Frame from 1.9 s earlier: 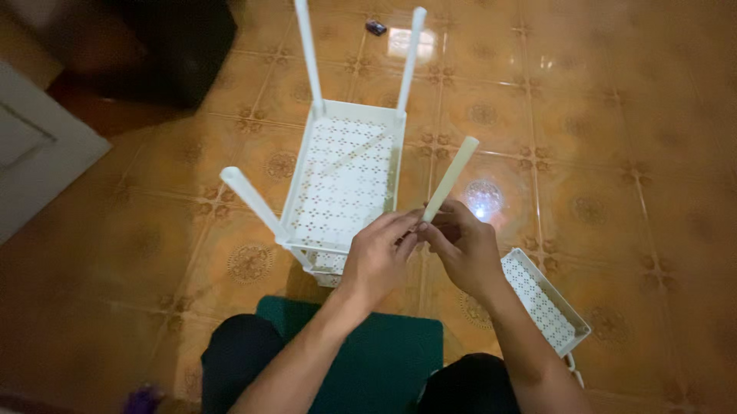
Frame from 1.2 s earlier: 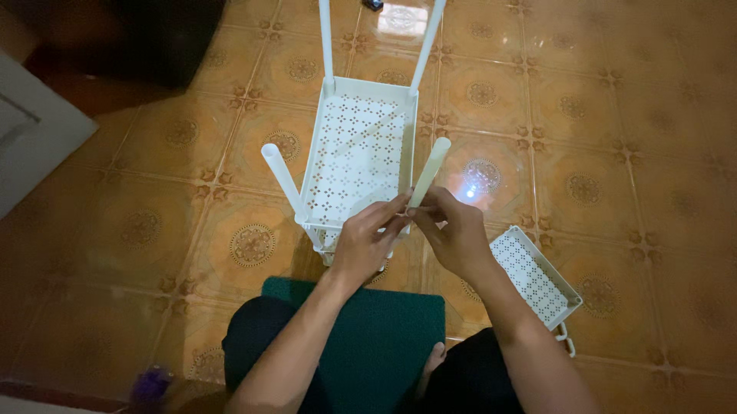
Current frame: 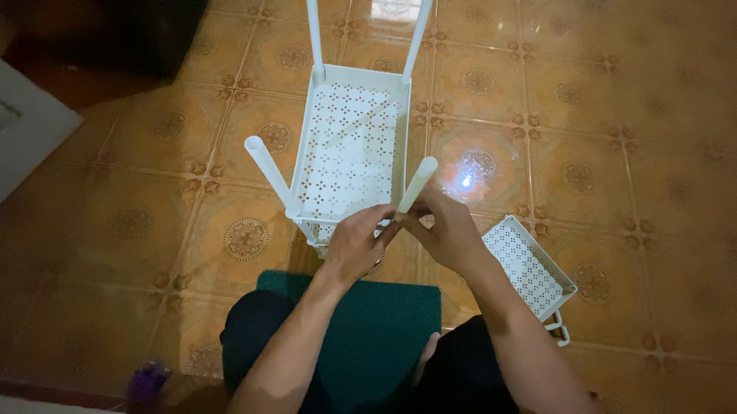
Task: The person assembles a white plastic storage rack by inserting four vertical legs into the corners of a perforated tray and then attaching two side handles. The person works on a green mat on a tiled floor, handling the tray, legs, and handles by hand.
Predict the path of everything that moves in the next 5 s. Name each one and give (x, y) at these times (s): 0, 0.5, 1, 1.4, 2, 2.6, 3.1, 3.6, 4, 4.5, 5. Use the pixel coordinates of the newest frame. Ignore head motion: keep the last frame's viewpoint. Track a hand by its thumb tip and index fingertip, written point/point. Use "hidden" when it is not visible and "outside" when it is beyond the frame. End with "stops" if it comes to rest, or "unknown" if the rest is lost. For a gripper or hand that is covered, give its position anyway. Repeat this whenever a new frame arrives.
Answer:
white tiered plastic rack: (351, 149) (351, 151) (349, 151) (352, 148) (364, 146) (401, 163) (400, 159) (393, 182) stops
white plastic tube leg: (416, 187) (415, 196) (413, 194) (414, 195) (367, 197) (308, 170) (310, 159) (329, 141) stops
left hand: (400, 224)/(398, 208) (403, 224)/(398, 214) (405, 223)/(397, 218) (405, 225)/(393, 221) (371, 224)/(365, 223) (338, 187)/(288, 169) (391, 199)/(390, 193) (402, 205)/(401, 194) (516, 260)/(523, 250) (505, 270)/(508, 251) (505, 261)/(500, 240)
right hand: (399, 220)/(403, 200) (401, 219)/(398, 204) (396, 219)/(391, 202) (397, 221)/(397, 207) (410, 190)/(411, 174) (392, 209)/(387, 193) (429, 207)/(419, 183) (449, 225)/(442, 196) (595, 270)/(603, 248) (567, 304)/(590, 299) (556, 310)/(577, 312)

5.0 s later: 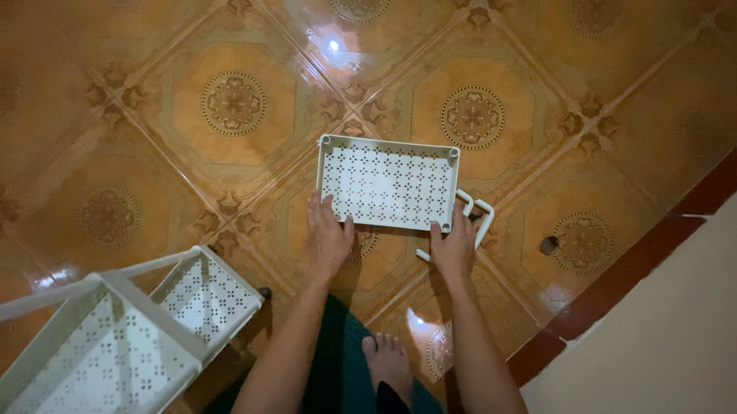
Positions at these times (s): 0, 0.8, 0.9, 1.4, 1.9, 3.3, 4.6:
white perforated plastic tray: (388, 184) (386, 193) (383, 196) (352, 216) (280, 244) hidden outside
left hand: (350, 218)/(328, 197) (339, 232)/(314, 208) (335, 240)/(307, 216) (282, 312)/(253, 296) outside unknown
right hand: (434, 225)/(457, 204) (452, 228)/(464, 207) (451, 229)/(465, 210) (453, 239)/(475, 210) (461, 243)/(474, 203) unknown

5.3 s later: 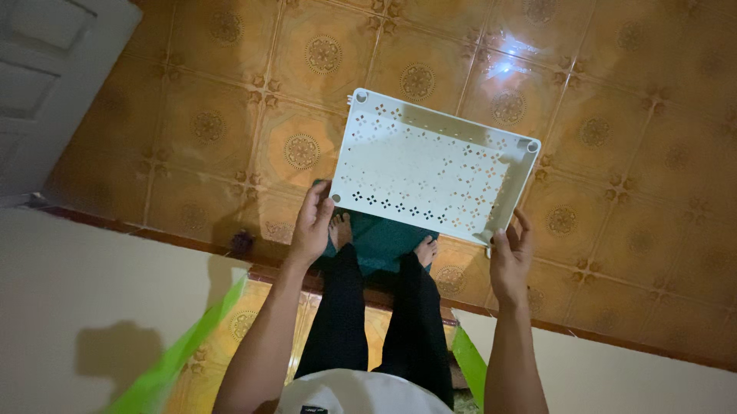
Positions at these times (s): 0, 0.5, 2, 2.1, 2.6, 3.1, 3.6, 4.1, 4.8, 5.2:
white perforated plastic tray: (433, 168) (427, 167) (382, 174) (385, 174) (407, 176) (415, 191) (407, 175) (404, 163) (400, 160) (400, 153)
left hand: (330, 199)/(331, 182) (329, 200)/(330, 184) (327, 201)/(335, 193) (330, 201)/(336, 192) (332, 194)/(340, 191) (369, 159)/(372, 137) (368, 161)/(373, 139) (358, 163)/(366, 140) (353, 166)/(361, 141) (357, 149)/(362, 143)
right hand: (499, 231)/(514, 209) (501, 226)/(532, 213) (337, 214)/(331, 202) (338, 214)/(332, 201) (336, 226)/(338, 205) (381, 139)/(386, 122) (365, 150)/(372, 139) (364, 153)/(368, 140) (352, 150)/(357, 138) (357, 146)/(358, 135)

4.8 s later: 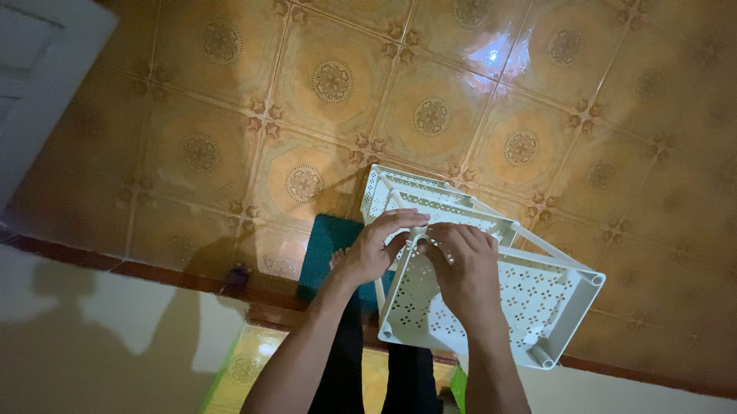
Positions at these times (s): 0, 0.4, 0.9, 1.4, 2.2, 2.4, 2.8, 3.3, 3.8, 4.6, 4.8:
white perforated plastic tray: (489, 294) (493, 290) (495, 288) (500, 285) (498, 270) (508, 259) (513, 255) (507, 250) (509, 236) (412, 195) (397, 188)
left hand: (408, 240)/(425, 219) (422, 236)/(425, 221) (418, 228)/(422, 220) (414, 214)/(421, 202) (561, 238)/(563, 222) (562, 228)/(558, 221) (572, 223)/(566, 218) (571, 216)/(564, 212) (561, 272)/(565, 251) (522, 292)/(536, 278) (521, 292)/(535, 278)
right hand: (421, 245)/(430, 233) (427, 240)/(430, 228) (425, 233)/(430, 226) (426, 231)/(446, 208) (537, 250)/(545, 227) (536, 237)/(545, 216) (536, 226)/(543, 212) (529, 220)/(539, 205) (533, 270)/(534, 252) (498, 277)/(506, 264) (498, 278)/(511, 263)

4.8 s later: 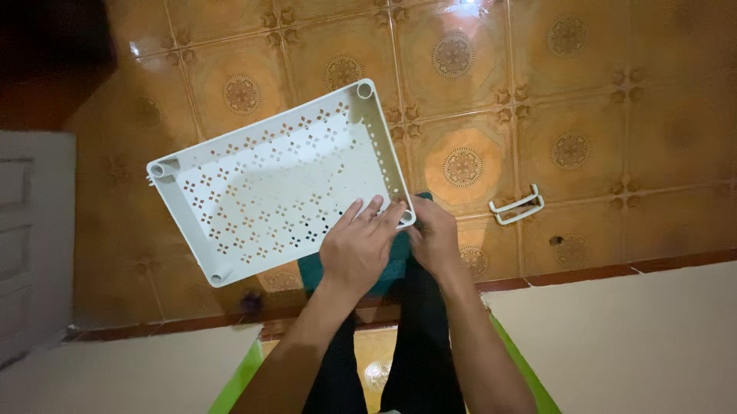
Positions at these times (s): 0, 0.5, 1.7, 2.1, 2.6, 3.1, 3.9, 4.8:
white perforated plastic tray: (283, 182) (257, 202) stops
white U-shaped plastic handle: (522, 215) (522, 215) (522, 215) (529, 226) (530, 231) (542, 232) (475, 213) (396, 211)
left hand: (398, 224)/(401, 201) (460, 274)/(465, 256) (572, 254)/(583, 242) (578, 246)/(581, 244) (568, 247)/(579, 239) (586, 249)/(592, 240) (496, 275)/(494, 253) (375, 289)/(369, 265)
right hand: (404, 220)/(401, 198) (452, 243)/(468, 217) (585, 257)/(596, 258) (570, 246)/(577, 246) (564, 246)/(566, 245) (580, 250)/(582, 245) (499, 264)/(501, 248) (382, 273)/(382, 252)

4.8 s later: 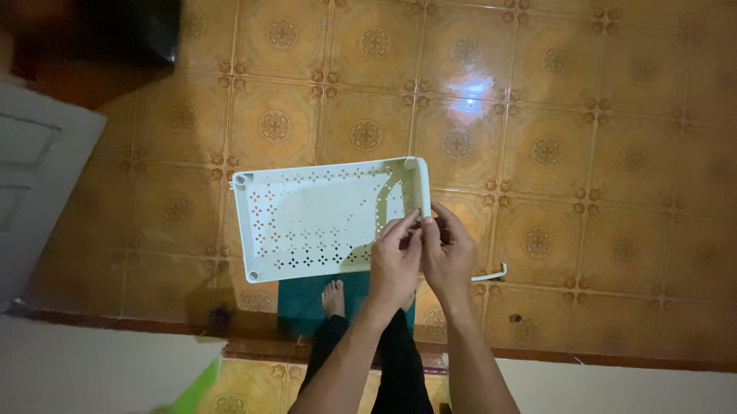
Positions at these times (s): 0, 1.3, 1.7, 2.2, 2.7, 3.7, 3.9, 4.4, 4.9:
white perforated plastic tray: (329, 221) (316, 196) (314, 198) (315, 199) (319, 221) (330, 212) (330, 212) (330, 212) hidden
white U-shaped plastic handle: (424, 198) (416, 185) (413, 183) (412, 182) (418, 207) (418, 192) (418, 192) (418, 192) hidden
left hand: (420, 231)/(419, 210) (405, 255)/(394, 250) (394, 254)/(389, 256) (399, 249)/(392, 251) (402, 193)/(400, 177) (441, 225)/(439, 199) (486, 257)/(489, 232) (553, 298)/(558, 271) (563, 318)/(574, 300)
right hand: (428, 220)/(431, 204) (418, 204)/(422, 188) (416, 203)/(422, 185) (413, 204)/(421, 188) (424, 189)/(425, 181) (452, 218)/(462, 195) (491, 254)/(503, 233) (563, 313)/(599, 311) (575, 337)/(604, 345)

